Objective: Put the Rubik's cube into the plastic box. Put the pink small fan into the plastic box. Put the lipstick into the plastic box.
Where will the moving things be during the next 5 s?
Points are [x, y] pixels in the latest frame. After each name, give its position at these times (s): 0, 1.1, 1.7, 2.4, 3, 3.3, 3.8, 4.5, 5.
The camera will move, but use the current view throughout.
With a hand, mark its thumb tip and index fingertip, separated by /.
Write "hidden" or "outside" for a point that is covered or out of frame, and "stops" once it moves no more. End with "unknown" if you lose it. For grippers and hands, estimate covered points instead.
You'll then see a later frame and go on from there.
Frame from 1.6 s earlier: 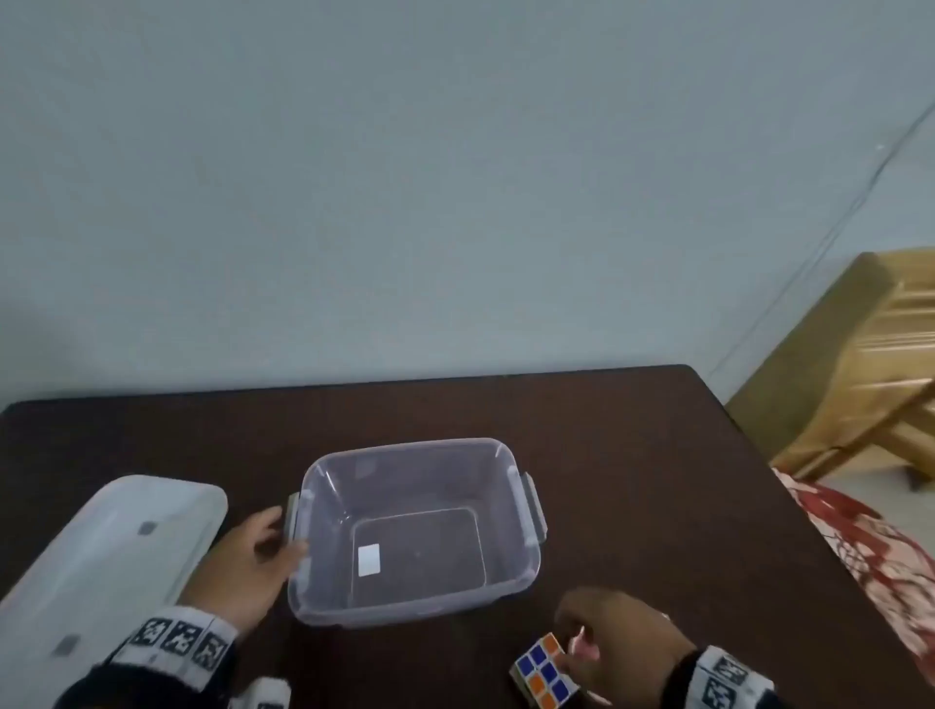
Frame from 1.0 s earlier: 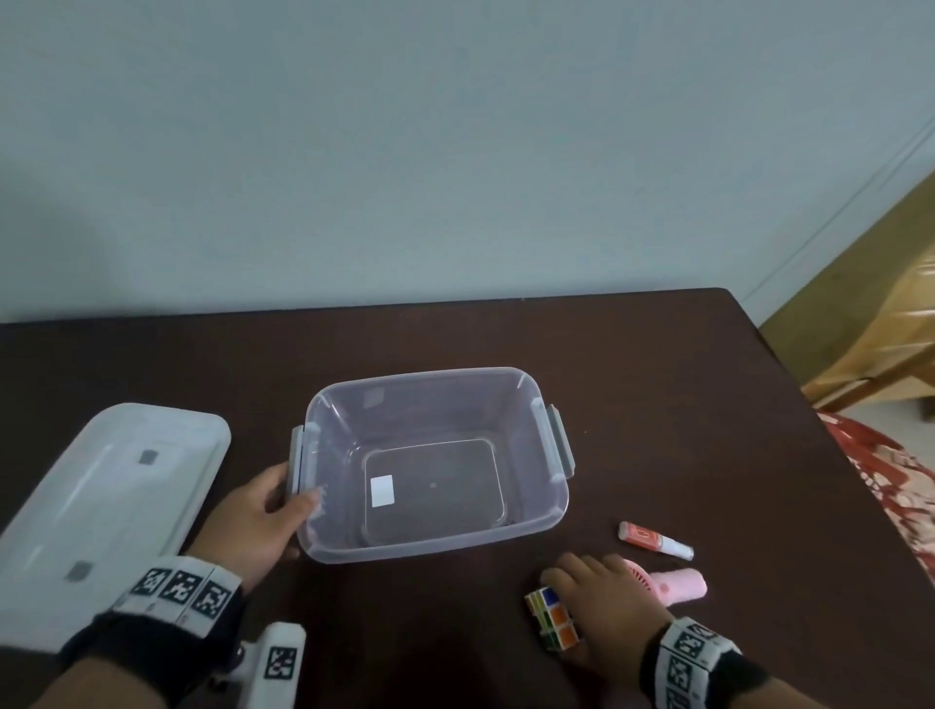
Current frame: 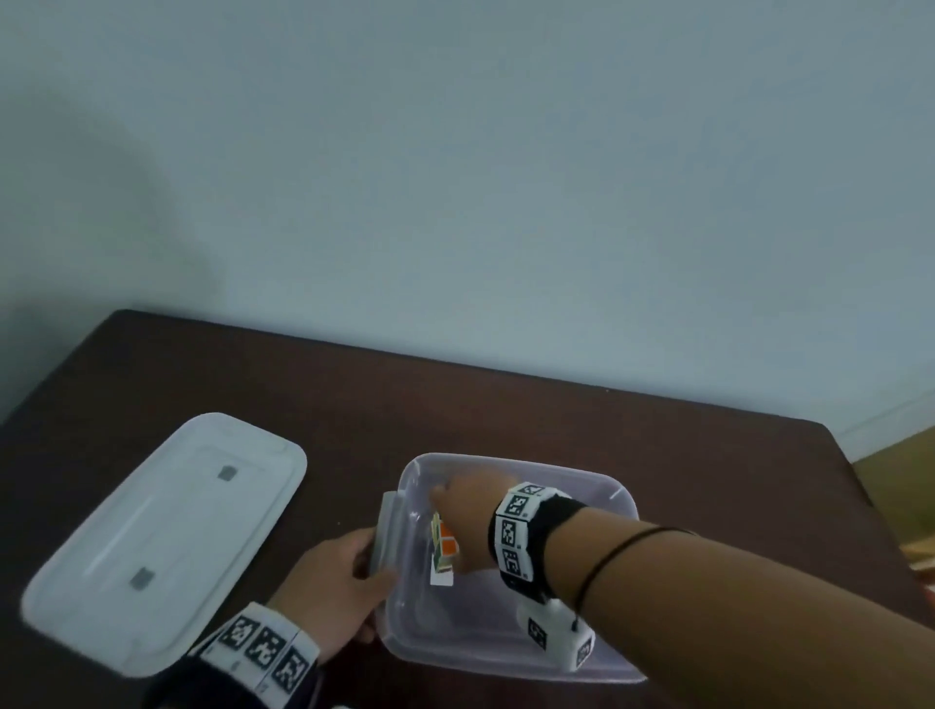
Rubik's cube: [446, 544] [484, 577] stops
small pink handheld fan: outside outside outside outside [530, 565] [521, 573] [546, 581] [533, 579] [533, 579]
red and white lipstick tube: outside outside outside hidden hidden hidden hidden [723, 707] [748, 627]
left hand: [403, 564]/[408, 555] [427, 599]/[438, 592] [444, 615]/[452, 610] [444, 622]/[452, 607] [447, 605]/[450, 592] [450, 603]/[449, 579] [448, 607]/[457, 599] [453, 616]/[462, 603] [448, 616]/[456, 599]
right hand: [457, 558]/[461, 530] [625, 642]/[615, 586] outside outside [548, 617]/[539, 564] [535, 610]/[527, 559] [591, 604]/[592, 572] outside/[718, 670] [750, 639]/[746, 621]

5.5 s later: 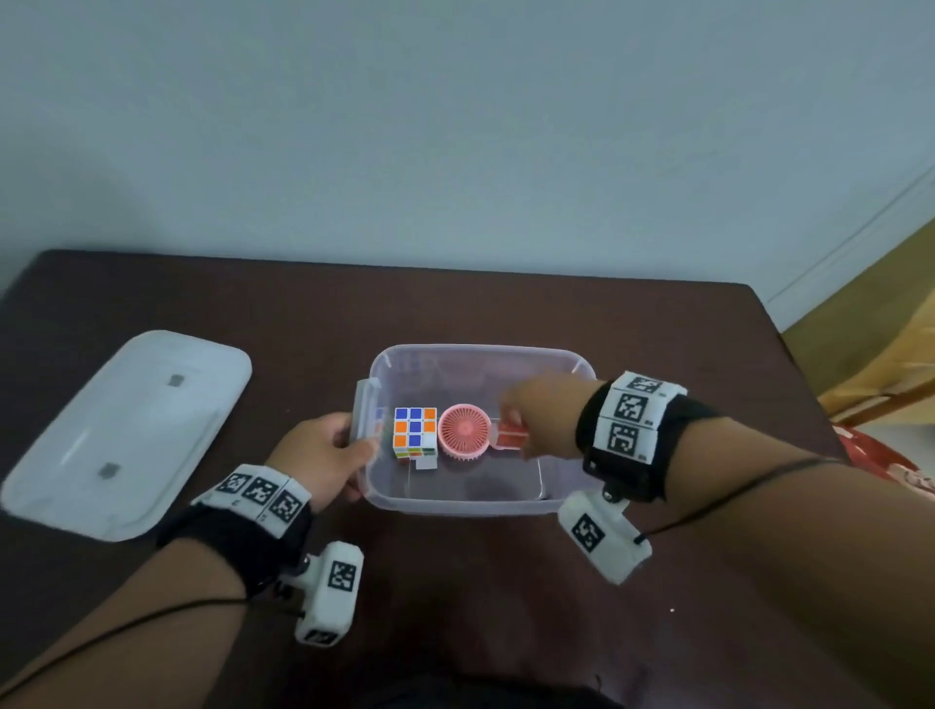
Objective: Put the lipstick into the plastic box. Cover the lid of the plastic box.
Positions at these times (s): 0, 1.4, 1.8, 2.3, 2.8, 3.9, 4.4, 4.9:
red and white lipstick tube: [514, 436] [485, 472] [485, 472] [485, 472] [485, 472] [485, 472] hidden hidden
white plastic box lid: [136, 428] [136, 428] [157, 432] [178, 436] [182, 427] [491, 395] [483, 424] [480, 422]
left hand: [370, 439]/[380, 434] [159, 422]/[151, 404] [13, 514]/[15, 510] [49, 521]/[56, 526] [44, 492]/[53, 485] [333, 398]/[360, 400] [363, 437]/[359, 433] [363, 438]/[356, 433]
right hand: [519, 449]/[515, 427] [210, 369]/[239, 377] [163, 372]/[196, 366] [192, 371]/[218, 347] [231, 333]/[241, 342] [616, 391]/[608, 371] [598, 431]/[598, 399] [598, 421]/[594, 395]

